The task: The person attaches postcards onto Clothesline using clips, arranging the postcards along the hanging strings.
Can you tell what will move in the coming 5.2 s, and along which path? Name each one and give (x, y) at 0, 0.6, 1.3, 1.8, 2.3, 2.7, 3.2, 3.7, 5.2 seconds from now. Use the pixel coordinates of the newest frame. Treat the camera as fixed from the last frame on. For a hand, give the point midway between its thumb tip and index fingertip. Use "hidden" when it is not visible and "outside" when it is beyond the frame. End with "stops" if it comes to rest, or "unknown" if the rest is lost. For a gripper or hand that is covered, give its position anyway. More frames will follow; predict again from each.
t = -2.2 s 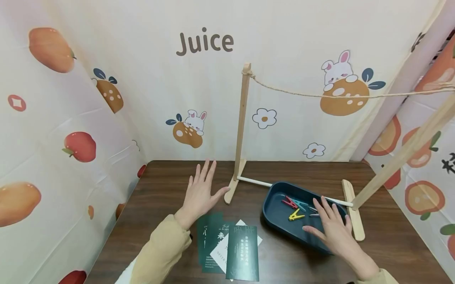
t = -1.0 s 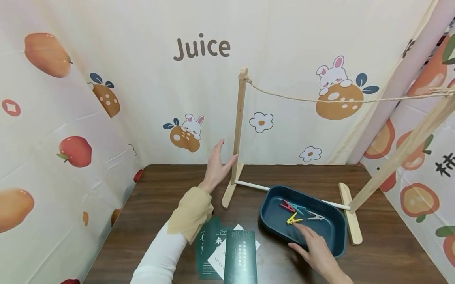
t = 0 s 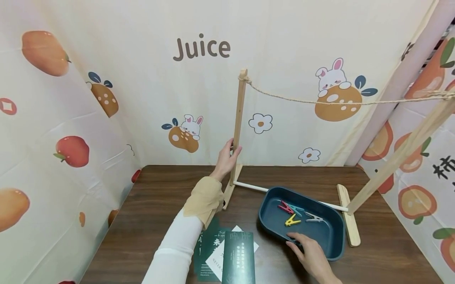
wooden clothesline rack: (237, 143) (236, 143) (230, 144) (221, 145) (214, 146) (206, 147) (198, 149) (190, 151) (185, 153)
dark blue plastic tray: (301, 221) (301, 221) (300, 222) (297, 222) (293, 220) (289, 218) (284, 216) (280, 215) (277, 216)
yellow clip: (291, 221) (291, 221) (290, 221) (288, 222) (283, 221) (280, 219) (274, 218) (271, 218) (268, 218)
red clip: (287, 207) (287, 207) (284, 209) (281, 209) (276, 208) (272, 207) (266, 207) (262, 206) (259, 208)
light blue clip: (296, 210) (296, 210) (294, 210) (291, 211) (286, 209) (281, 208) (274, 206) (271, 205) (267, 205)
left hand: (238, 142) (238, 143) (232, 146) (224, 148) (217, 150) (210, 152) (202, 154) (194, 157) (188, 160)
right hand: (287, 242) (287, 243) (287, 246) (286, 247) (283, 245) (281, 245) (277, 244) (276, 243) (274, 241)

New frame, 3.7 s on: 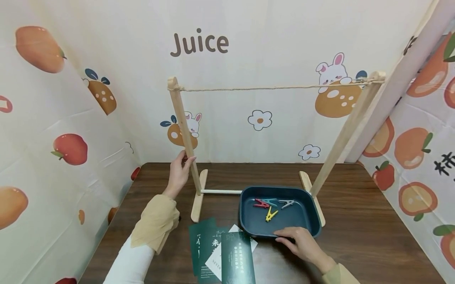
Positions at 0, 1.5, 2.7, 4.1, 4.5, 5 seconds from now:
left hand: (193, 155) (187, 157) (197, 181) (241, 223) stops
right hand: (276, 240) (273, 238) (273, 217) stops

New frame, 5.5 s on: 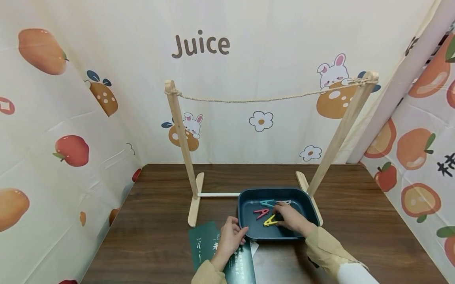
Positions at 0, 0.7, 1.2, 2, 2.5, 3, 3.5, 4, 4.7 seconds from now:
left hand: (244, 227) (243, 227) (244, 227) (244, 227) (235, 230) (225, 237) (225, 250) (224, 254) (224, 255)

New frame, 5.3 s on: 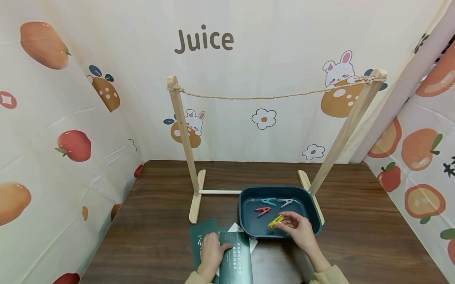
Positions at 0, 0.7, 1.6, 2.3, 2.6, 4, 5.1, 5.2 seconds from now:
yellow clip: (277, 221) (276, 221) (276, 221) (273, 216) (271, 212) (257, 173) (240, 143) (238, 140)
dark green postcard: (235, 259) (235, 259) (232, 258) (226, 256) (222, 253) (217, 223) (211, 198) (210, 195)
left hand: (226, 249) (227, 246) (224, 245) (218, 239) (216, 237) (209, 211) (201, 186) (200, 183)
right hand: (279, 221) (279, 221) (279, 221) (276, 216) (274, 211) (257, 173) (238, 142) (236, 138)

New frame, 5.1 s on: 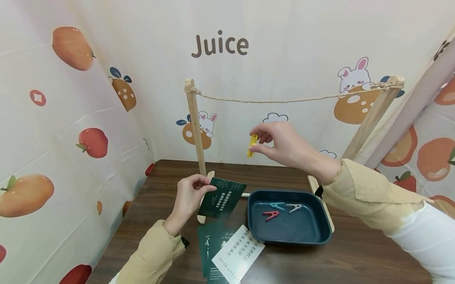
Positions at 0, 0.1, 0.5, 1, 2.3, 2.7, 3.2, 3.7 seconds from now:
yellow clip: (252, 145) (251, 142) (241, 131) (231, 119) (222, 89) (221, 85) stops
dark green postcard: (222, 199) (221, 196) (221, 187) (220, 178) (216, 151) (215, 143) (212, 134) (212, 129)
left hand: (212, 186) (211, 184) (211, 174) (208, 164) (200, 135) (198, 126) (194, 117) (194, 111)
right hand: (251, 144) (249, 141) (239, 129) (229, 116) (219, 84) (219, 78) (218, 75) (216, 76)

